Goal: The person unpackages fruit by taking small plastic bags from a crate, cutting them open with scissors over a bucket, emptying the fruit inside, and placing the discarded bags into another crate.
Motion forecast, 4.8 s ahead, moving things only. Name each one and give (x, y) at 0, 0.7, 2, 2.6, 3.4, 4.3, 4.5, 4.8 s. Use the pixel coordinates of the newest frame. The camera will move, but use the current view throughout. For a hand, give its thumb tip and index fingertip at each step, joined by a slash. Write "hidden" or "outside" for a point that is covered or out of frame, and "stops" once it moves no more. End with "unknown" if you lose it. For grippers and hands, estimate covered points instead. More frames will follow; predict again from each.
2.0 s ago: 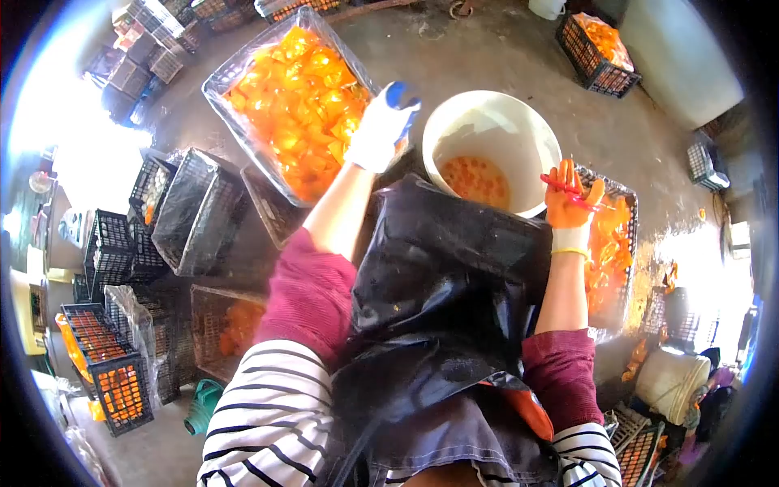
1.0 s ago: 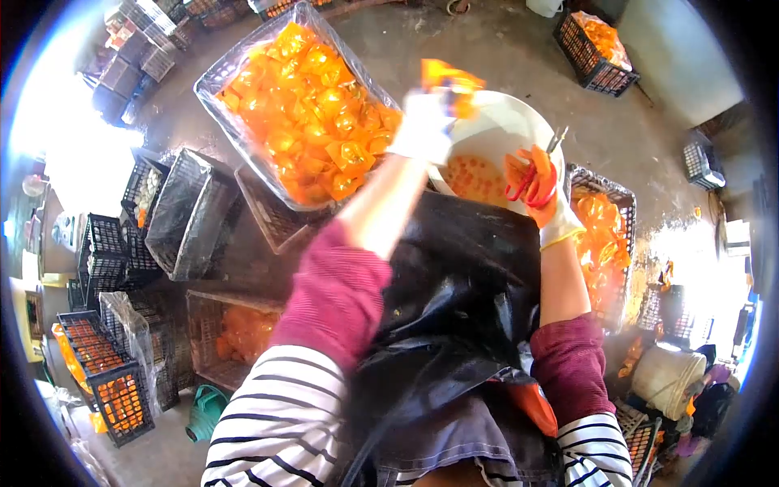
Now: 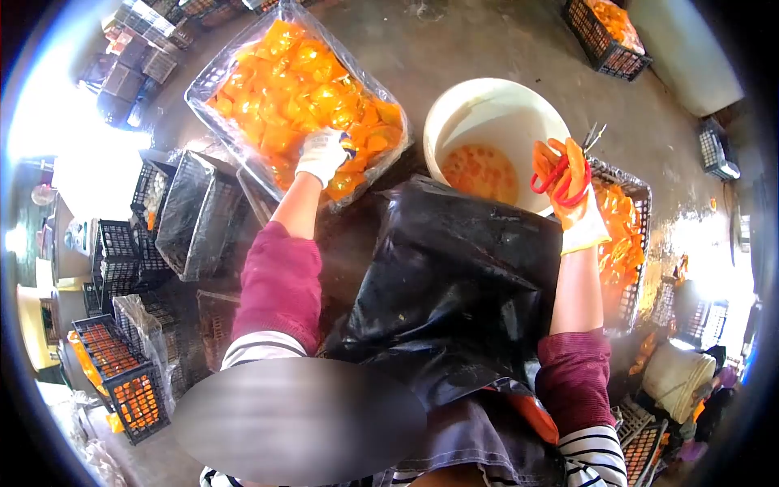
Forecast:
red-handled scissors: (575, 164) (530, 172) (520, 165) (524, 163) (515, 167) (511, 167) (513, 170) (526, 160)
small orange plastic fruit bag: (344, 146) (455, 104) (499, 122) (503, 117) (503, 133) (502, 127) (503, 128) (511, 118)
left hand: (346, 148)/(345, 137) (450, 94)/(452, 97) (472, 112)/(473, 102) (486, 128)/(489, 121) (473, 130)/(472, 131) (485, 117)/(487, 108) (483, 116)/(487, 108) (493, 134)/(491, 122)
right hand: (576, 147)/(554, 144) (515, 170)/(519, 157) (510, 166)/(511, 163) (512, 166)/(522, 154) (509, 165)/(511, 163) (502, 166)/(495, 163) (509, 162)/(499, 159) (526, 155)/(521, 152)

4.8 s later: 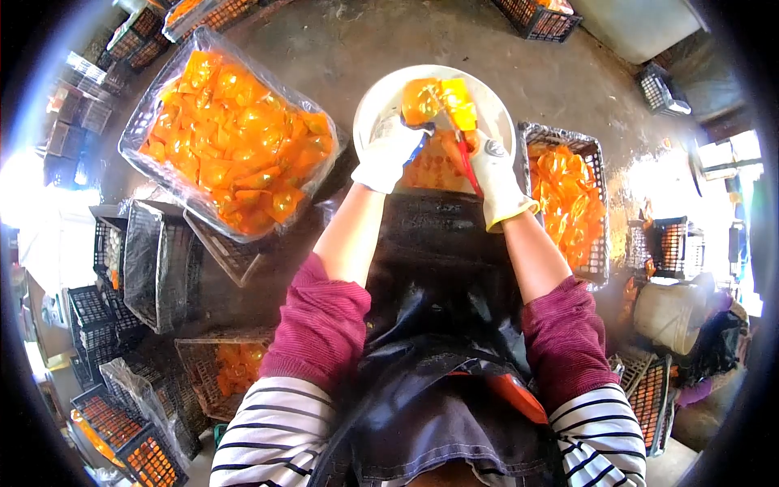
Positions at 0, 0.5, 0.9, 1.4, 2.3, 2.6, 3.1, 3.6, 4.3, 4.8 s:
red-handled scissors: (461, 141) (533, 161) (516, 145) (510, 151) (486, 148) (485, 147) (485, 145) (481, 142) (479, 158) (446, 161)
small orange plastic fruit bag: (438, 102) (583, 177) hidden hidden hidden hidden hidden hidden hidden hidden
small orange plastic fruit bag: hidden hidden hidden hidden (293, 243) (274, 215) (343, 166) (352, 188) (333, 116) (413, 111)
left hand: (422, 122)/(418, 111) (328, 105)/(334, 95) (304, 205)/(280, 181) (294, 191)/(288, 184) (272, 231)/(293, 215) (265, 209)/(274, 193) (352, 161)/(358, 149) (340, 178)/(352, 177) (319, 106)/(327, 97) (399, 94)/(401, 82)
right hand: (460, 136)/(455, 134) (563, 140)/(533, 132) (533, 117)/(502, 106) (522, 124)/(495, 115) (487, 125)/(466, 128) (481, 126)/(462, 129) (483, 132)/(459, 132) (480, 132)/(460, 131) (467, 129)/(453, 133) (435, 164)/(432, 157)

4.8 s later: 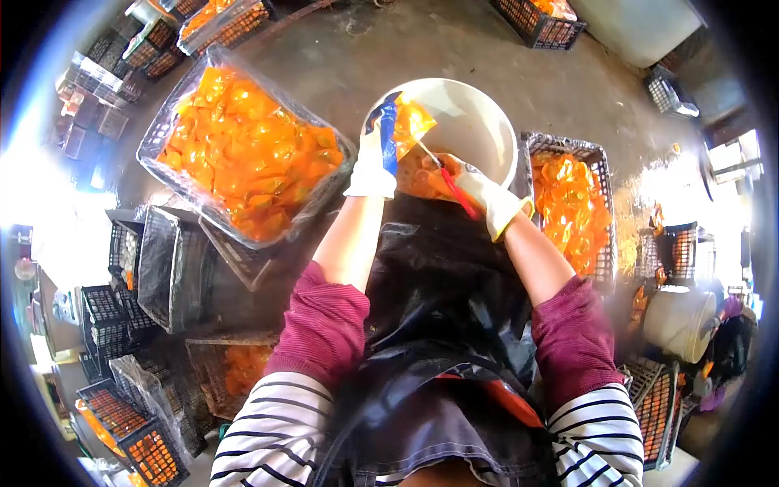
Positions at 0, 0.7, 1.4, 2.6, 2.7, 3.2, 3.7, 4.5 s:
red-handled scissors: (443, 172) (446, 160) (447, 158) (456, 160) (457, 160) (477, 160) (512, 155) (503, 156)
small orange plastic fruit bag: (410, 124) (421, 122) (426, 126) (432, 133) (433, 131) (445, 116) hidden hidden
small orange plastic fruit bag: hidden hidden hidden hidden hidden hidden (274, 221) (236, 164)
left hand: (396, 109)/(400, 97) (402, 120)/(403, 113) (427, 133)/(422, 122) (415, 129)/(415, 125) (430, 138)/(427, 129) (394, 136)/(399, 122) (271, 209)/(261, 195) (245, 154)/(247, 146)
right hand: (431, 175)/(430, 168) (439, 160)/(435, 155) (440, 164)/(439, 160) (451, 165)/(447, 157) (456, 159)/(451, 152) (478, 135)/(466, 133) (535, 130)/(505, 121) (502, 133)/(479, 128)

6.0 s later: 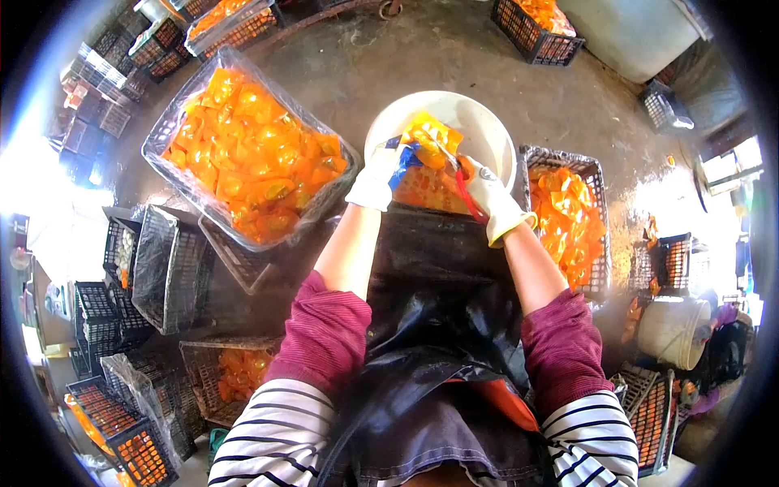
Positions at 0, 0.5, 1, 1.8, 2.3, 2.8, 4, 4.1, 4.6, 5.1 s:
red-handled scissors: (458, 172) (451, 173) (452, 173) (451, 172) (459, 170) (533, 181) (506, 174) (504, 173) (493, 162) (466, 187)
small orange plastic fruit bag: hidden hidden hidden hidden hidden hidden (265, 222) (242, 222) (258, 176) (417, 136)
left hand: (410, 144)/(414, 140) (402, 145)/(399, 136) (429, 152)/(425, 137) (416, 135)/(421, 129) (425, 145)/(421, 133) (288, 212)/(272, 196) (278, 217)/(274, 215) (262, 215)/(260, 212) (257, 165)/(257, 156) (396, 130)/(401, 129)
right hand: (451, 164)/(445, 164) (445, 178)/(450, 175) (442, 177)/(445, 168) (449, 177)/(446, 168) (459, 169)/(457, 160) (551, 161)/(515, 149) (509, 142)/(479, 142) (505, 146)/(478, 145) (487, 146)/(465, 147) (451, 171)/(444, 160)

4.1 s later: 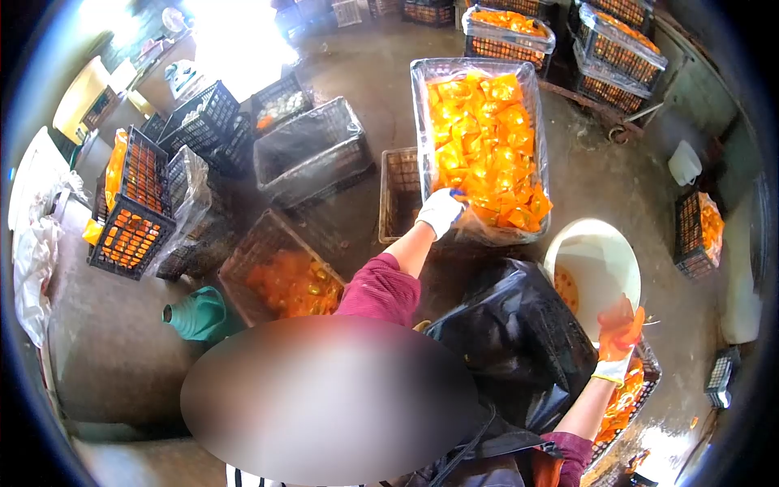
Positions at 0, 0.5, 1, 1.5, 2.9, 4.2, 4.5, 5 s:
red-handled scissors: (626, 329) (623, 316) (602, 318) (592, 304) (590, 308) (608, 299) (605, 299) (635, 343)
small orange plastic fruit bag: (465, 198) (511, 185) (594, 257) (595, 246) (592, 268) (618, 266) (611, 267) (664, 351)
left hand: (466, 205)/(463, 202) (504, 174)/(506, 167) (590, 241)/(590, 243) (592, 216)/(606, 227) (578, 264)/(585, 255) (612, 259)/(614, 261) (598, 258)/(598, 258) (553, 231)/(546, 193)
right hand: (641, 312)/(626, 298) (629, 303)/(615, 292) (605, 299)/(603, 289) (586, 302)/(589, 291) (587, 299)/(592, 295) (604, 297)/(601, 288) (602, 294)/(598, 287) (659, 338)/(648, 317)

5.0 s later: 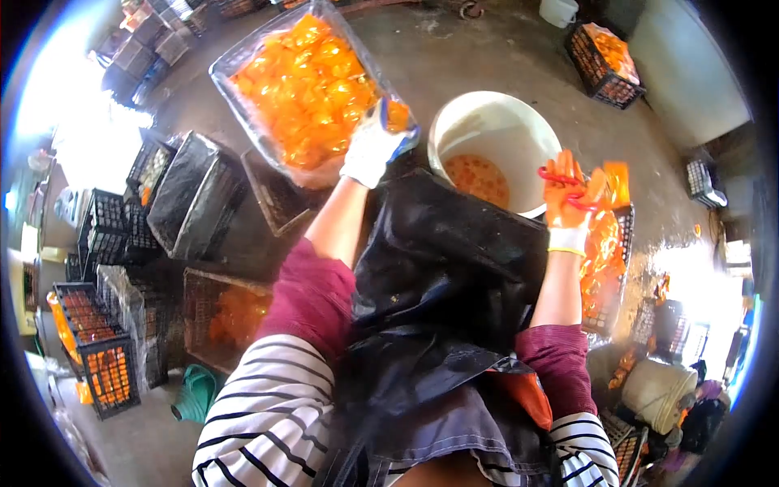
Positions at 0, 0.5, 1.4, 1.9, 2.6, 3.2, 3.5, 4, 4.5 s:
red-handled scissors: (575, 191) (576, 199) (569, 184) (524, 184) (500, 176) (506, 172) (506, 174) (509, 172) (515, 174)
small orange plastic fruit bag: hidden hidden (344, 160) (452, 107) (482, 127) (493, 130) (493, 132) (495, 132) (502, 138)
left hand: (411, 131)/(385, 100) (334, 248)/(335, 238) (342, 164)/(338, 149) (434, 92)/(450, 90) (470, 104)/(480, 100) (491, 131)/(489, 122) (482, 137)/(481, 131) (490, 130)/(492, 119) (492, 141)/(494, 128)
right hand: (599, 175)/(575, 159) (598, 185)/(576, 164) (586, 166)/(568, 161) (519, 167)/(510, 162) (491, 170)/(485, 161) (496, 173)/(496, 166) (500, 168)/(496, 164) (507, 170)/(491, 165) (509, 168)/(505, 162)

